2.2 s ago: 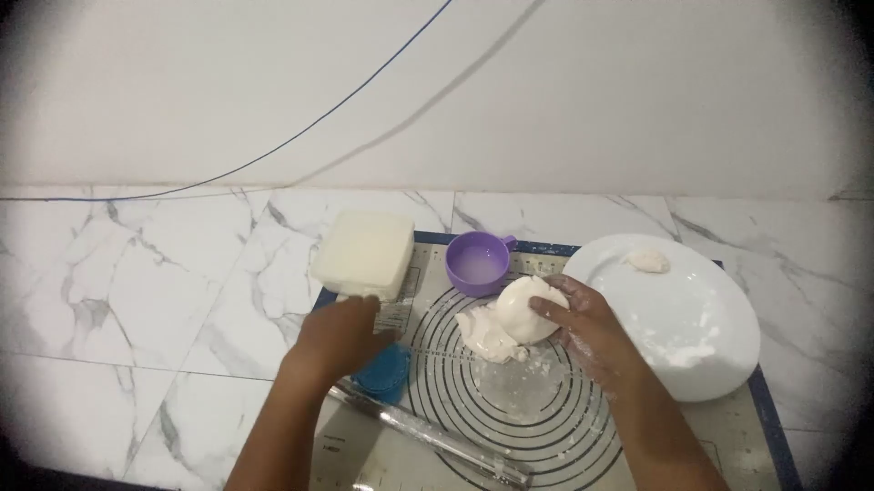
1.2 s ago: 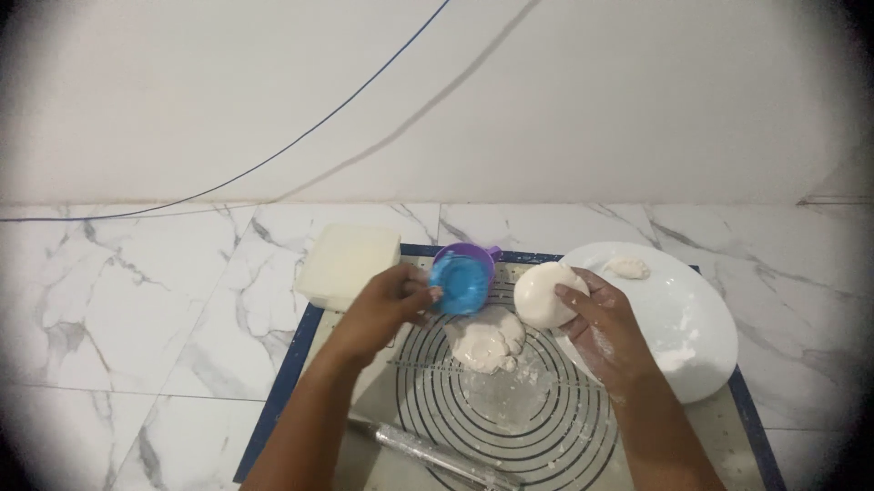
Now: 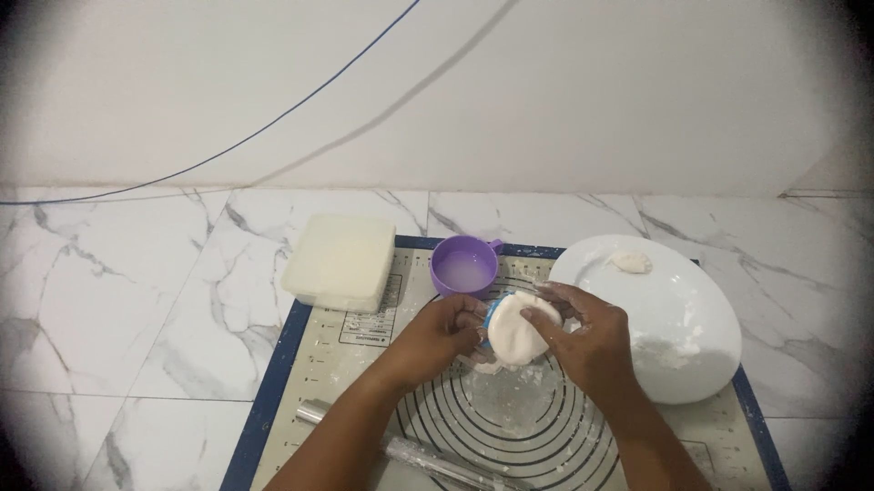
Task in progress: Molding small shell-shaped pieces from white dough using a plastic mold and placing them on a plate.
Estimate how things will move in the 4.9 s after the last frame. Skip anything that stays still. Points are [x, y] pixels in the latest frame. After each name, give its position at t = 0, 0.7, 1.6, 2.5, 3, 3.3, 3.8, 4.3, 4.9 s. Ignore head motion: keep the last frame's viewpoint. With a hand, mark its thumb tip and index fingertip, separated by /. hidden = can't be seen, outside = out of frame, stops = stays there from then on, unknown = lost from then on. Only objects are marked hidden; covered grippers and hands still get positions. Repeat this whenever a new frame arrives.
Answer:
blue plastic mold half: [490, 318] [489, 314] [489, 306] [488, 305] [485, 297] [501, 298] [513, 321] [490, 346] [484, 338]
blue plastic mold half: hidden hidden hidden [524, 290] [518, 296] [524, 302] [535, 315] [506, 318] [492, 314]
white dough piece for molding: [520, 329] [520, 325] [521, 312] [511, 307] [504, 299] [520, 296] [521, 291] [494, 330] [483, 324]
left hand: [479, 338]/[488, 315] [483, 336]/[485, 314] [484, 335]/[480, 305] [484, 338]/[483, 317] [486, 332]/[484, 308] [481, 322]/[494, 300] [492, 339]/[495, 301] [500, 356]/[503, 311] [493, 351]/[493, 310]
right hand: [527, 313]/[543, 293] [510, 326]/[527, 279] [528, 305]/[534, 284] [523, 330]/[533, 289] [506, 336]/[519, 290] [509, 337]/[524, 277] [540, 333]/[508, 290] [529, 336]/[509, 302] [522, 338]/[519, 313]

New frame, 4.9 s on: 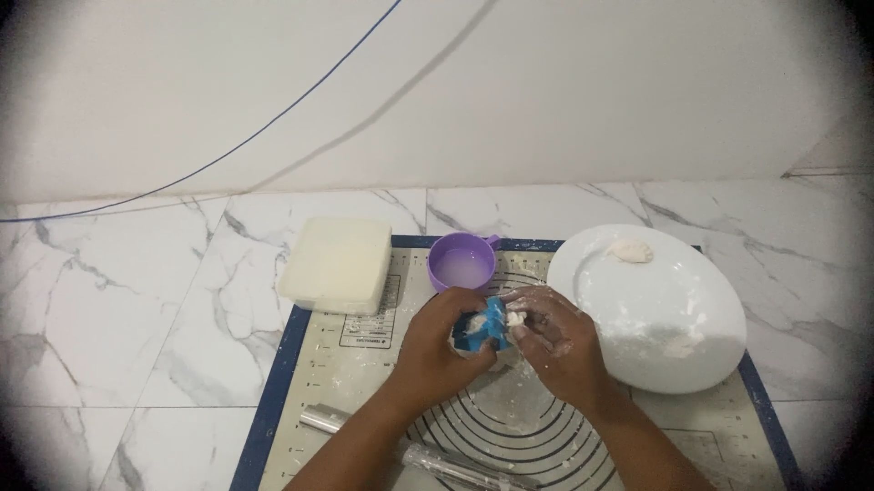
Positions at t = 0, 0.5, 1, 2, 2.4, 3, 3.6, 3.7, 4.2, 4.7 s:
blue plastic mold half: [478, 337] [449, 304] [460, 308] [443, 300] [445, 303] [489, 300] [475, 298] stops
blue plastic mold half: [485, 312] [472, 282] [484, 292] [470, 284] [477, 295] [516, 297] [532, 298] [532, 302] [534, 310] [531, 310]
white dough piece for molding: [477, 323] [461, 289] [473, 297] [458, 291] [461, 298] [502, 304] [511, 307] [509, 308] [509, 302] [509, 300]
strip of excess white dough: [516, 318] [525, 302] [464, 362] stops
left hand: [488, 349]/[486, 308] [456, 302]/[455, 279] [453, 314]/[466, 281] [437, 297]/[449, 280] [445, 305]/[462, 280] [484, 330]/[475, 302] [460, 304]/[458, 291] [457, 298]/[456, 286] [449, 300]/[452, 286] [447, 296]/[451, 283]
right hand: [517, 334]/[512, 310] [550, 294]/[541, 281] [484, 361]/[503, 297] [486, 358]/[498, 328] [499, 339]/[501, 307] [505, 320]/[512, 294] [524, 300]/[514, 280] [527, 301]/[513, 281] [534, 289]/[512, 273] [537, 294]/[519, 278]

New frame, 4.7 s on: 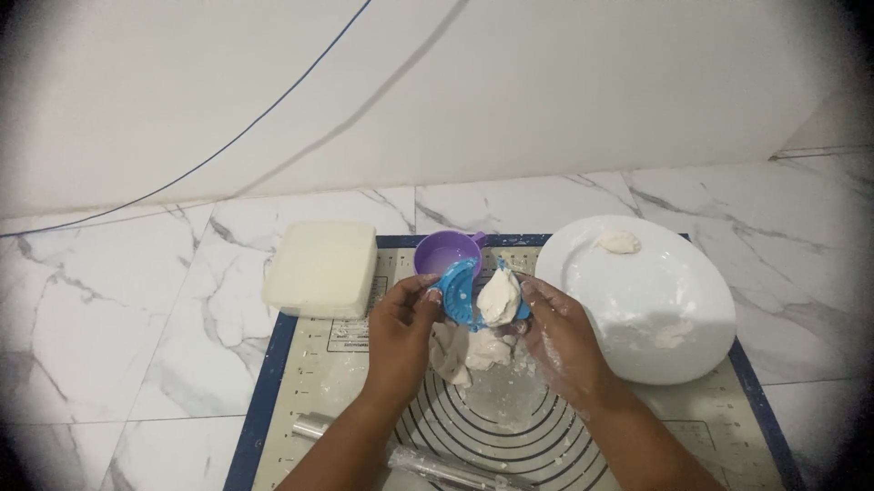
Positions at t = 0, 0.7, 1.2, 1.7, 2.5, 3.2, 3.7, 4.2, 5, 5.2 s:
blue plastic mold half: [457, 293] [456, 295] [439, 281] [401, 372] [398, 378] [395, 385] stops
blue plastic mold half: [520, 306] [513, 312] [520, 321] [497, 324] [463, 299] [456, 317] [461, 317] [469, 319] [448, 275] [448, 282]
white dough piece for molding: [498, 296] [492, 302] [498, 309] [500, 301] [474, 306] [474, 321] [479, 321] [487, 326] [530, 366] [530, 366]
left hand: [436, 294]/[440, 282] [440, 301]/[442, 284] [424, 290]/[424, 277] [398, 338]/[397, 347] [464, 333]/[462, 303] [454, 341]/[467, 307] [456, 338]/[467, 313] [462, 340]/[463, 330] [431, 295]/[432, 287] [426, 288]/[432, 286]
right hand: [525, 289]/[508, 274] [521, 298]/[498, 280] [527, 299]/[503, 282] [523, 295]/[505, 274] [511, 310]/[511, 269] [480, 343]/[476, 307] [482, 342]/[486, 302] [482, 347]/[489, 312] [502, 309]/[517, 289] [532, 313]/[541, 298]

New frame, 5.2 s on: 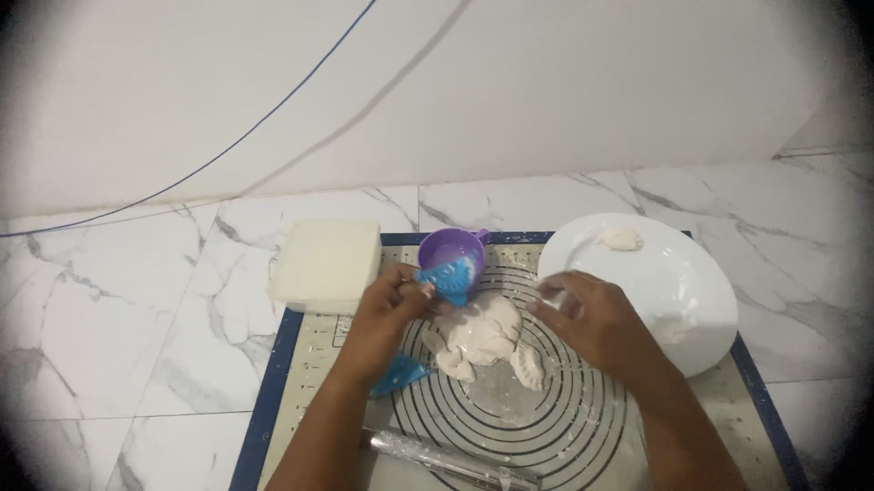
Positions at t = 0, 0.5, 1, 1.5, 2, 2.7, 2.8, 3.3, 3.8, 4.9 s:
blue plastic mold half: [448, 280] [448, 284] [436, 286] [437, 289] [436, 289] [433, 295] [432, 295] [468, 324] [445, 292] [442, 290]
white dough piece for molding: [527, 366] [529, 362] [623, 301] [656, 243] [644, 245] [670, 250] stops
left hand: [427, 286]/[432, 284] [430, 291]/[432, 289] [419, 293]/[424, 291] [421, 294]/[425, 295] [420, 292]/[423, 292] [401, 287]/[410, 287] [397, 290]/[408, 286] [448, 329]/[447, 316] [429, 302]/[438, 296] [441, 300]/[443, 294]
right hand: [531, 311]/[540, 296] [529, 385]/[537, 342] [642, 327]/[628, 298] [658, 236]/[674, 215] [659, 247]/[672, 241] [502, 345]/[497, 320] [483, 337]/[485, 297] [492, 336]/[488, 287] [635, 435]/[635, 400] [495, 304]/[491, 282]

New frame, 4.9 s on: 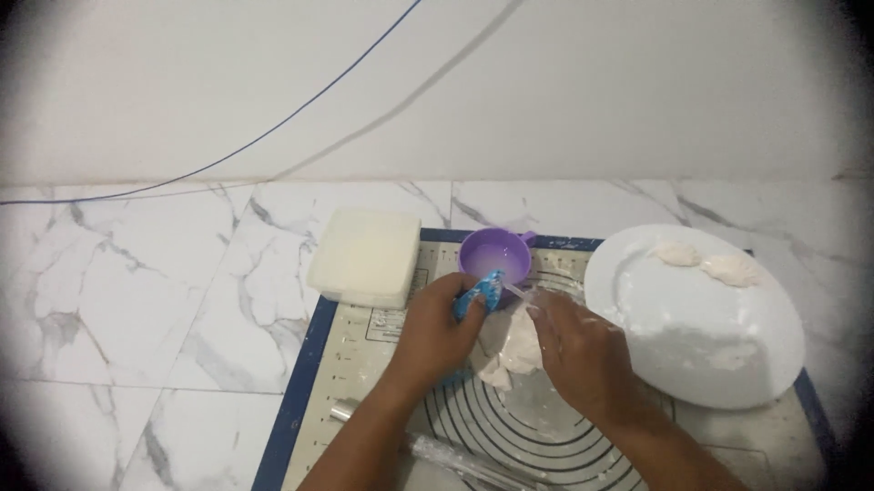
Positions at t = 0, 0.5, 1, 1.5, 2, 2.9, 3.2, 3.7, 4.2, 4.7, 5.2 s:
blue plastic mold half: [481, 293] [489, 300] [488, 300] [489, 295] [490, 295] [474, 283] [482, 291] [498, 300] [495, 300] [493, 296] [492, 293]
small clear plastic scraper: [518, 292] [517, 296] [512, 293] [502, 303] [505, 295] [493, 325] [507, 308] [505, 305] [504, 303] [504, 313] [497, 318]
left hand: [479, 304]/[480, 297] [484, 311]/[485, 301] [487, 313]/[488, 302] [485, 314]/[488, 299] [486, 317]/[486, 298] [476, 297]/[464, 279] [468, 295]/[470, 280] [478, 295]/[488, 295] stops
right hand: [536, 312]/[533, 288] [531, 320]/[527, 292] [535, 326]/[527, 293] [522, 333]/[517, 302] [528, 326]/[527, 293] [509, 349]/[493, 338] [522, 331]/[519, 316] [521, 322]/[527, 309] [522, 318]/[523, 314] [526, 319]/[522, 312] [519, 331]/[520, 322]

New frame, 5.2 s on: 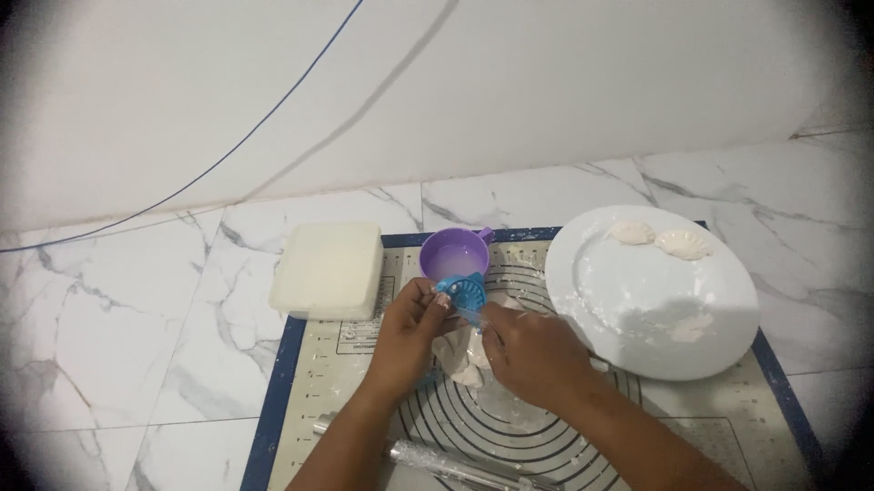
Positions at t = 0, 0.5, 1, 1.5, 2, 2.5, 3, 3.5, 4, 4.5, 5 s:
blue plastic mold half: [463, 293] [469, 297] [468, 303] [473, 315] [467, 310] [470, 311] [469, 313] [458, 294] [451, 287] stops
small clear plastic scraper: [471, 316] [483, 305] [483, 302] [485, 298] [473, 309] [484, 297] [484, 300] [478, 315] [484, 305] [481, 307] [478, 313]
right hand: [493, 327]/[494, 319] [498, 320]/[497, 310] [499, 311]/[498, 309] [502, 309]/[503, 299] [498, 315]/[498, 302] [502, 308]/[504, 299] [502, 308]/[502, 300] [496, 328]/[499, 334] [499, 323]/[501, 323] [497, 325]/[501, 326] [498, 330]/[502, 331]

